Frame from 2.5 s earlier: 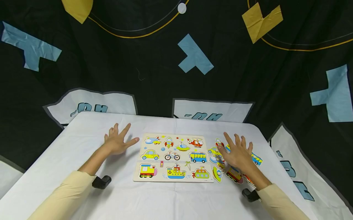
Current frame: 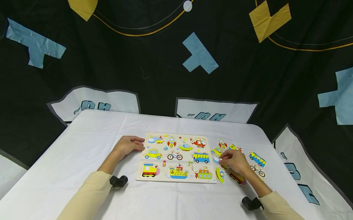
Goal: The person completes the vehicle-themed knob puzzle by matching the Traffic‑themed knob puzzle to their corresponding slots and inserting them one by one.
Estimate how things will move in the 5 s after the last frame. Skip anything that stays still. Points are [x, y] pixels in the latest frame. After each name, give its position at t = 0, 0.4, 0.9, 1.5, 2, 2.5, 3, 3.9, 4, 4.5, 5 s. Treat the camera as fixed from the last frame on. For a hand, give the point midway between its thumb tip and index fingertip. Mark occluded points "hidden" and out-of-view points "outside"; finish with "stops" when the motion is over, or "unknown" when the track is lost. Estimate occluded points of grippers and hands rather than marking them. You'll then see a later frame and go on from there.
blue and yellow airplane puzzle piece: [220, 163] [219, 162] [219, 158] [206, 142] [188, 133] [173, 134] [161, 138] [155, 140] stops
right hand: [215, 160] [215, 159] [215, 156] [202, 140] [184, 131] [168, 132] [157, 134] [151, 137] [150, 138] [150, 138] [154, 136]

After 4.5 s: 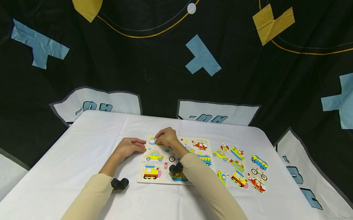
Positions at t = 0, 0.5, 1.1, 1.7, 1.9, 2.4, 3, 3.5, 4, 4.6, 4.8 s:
red-finned rocket puzzle piece: [224, 147] [224, 147] [224, 147] [224, 147] [224, 147] [224, 147] [224, 147] [224, 147] [219, 144] [203, 141] [193, 142]
right hand: [152, 139] [155, 137] [177, 131] [208, 132] [215, 135] [219, 141] [219, 144] [219, 145] [215, 140] [197, 138] [189, 139]

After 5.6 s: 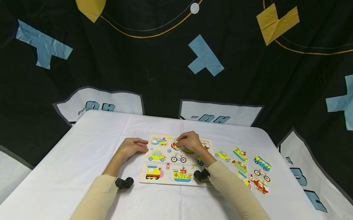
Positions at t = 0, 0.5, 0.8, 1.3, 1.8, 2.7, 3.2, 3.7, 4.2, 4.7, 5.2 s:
right hand: [172, 142] [171, 143] [171, 143] [171, 143] [175, 142] [200, 140] [210, 148] [218, 160] [221, 173] [221, 177] [221, 177]

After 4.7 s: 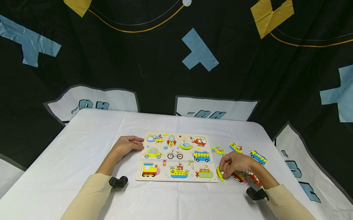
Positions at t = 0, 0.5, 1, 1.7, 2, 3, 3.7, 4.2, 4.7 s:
yellow flying saucer puzzle piece: [221, 174] [221, 174] [219, 167] [208, 154] [205, 151] [188, 145] [186, 146] stops
right hand: [218, 173] [217, 173] [216, 165] [204, 152] [200, 149] [184, 143] [181, 144] stops

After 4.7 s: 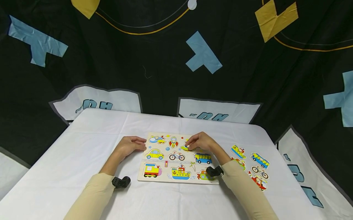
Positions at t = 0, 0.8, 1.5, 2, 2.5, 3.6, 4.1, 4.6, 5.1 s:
red helicopter puzzle piece: [258, 182] [258, 182] [258, 182] [258, 182] [258, 182] [257, 182] [258, 182] [252, 170] [233, 152]
right hand: [183, 146] [192, 140] [222, 142] [242, 156] [250, 171] [251, 179] [252, 178] [246, 167] [227, 150]

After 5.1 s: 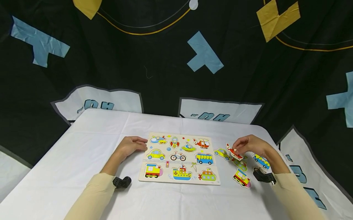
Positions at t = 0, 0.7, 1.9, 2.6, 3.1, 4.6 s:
red helicopter puzzle piece: [235, 153] [213, 140] [201, 143] stops
right hand: [229, 150] [207, 138] [195, 140] [196, 141] [196, 141] [210, 142]

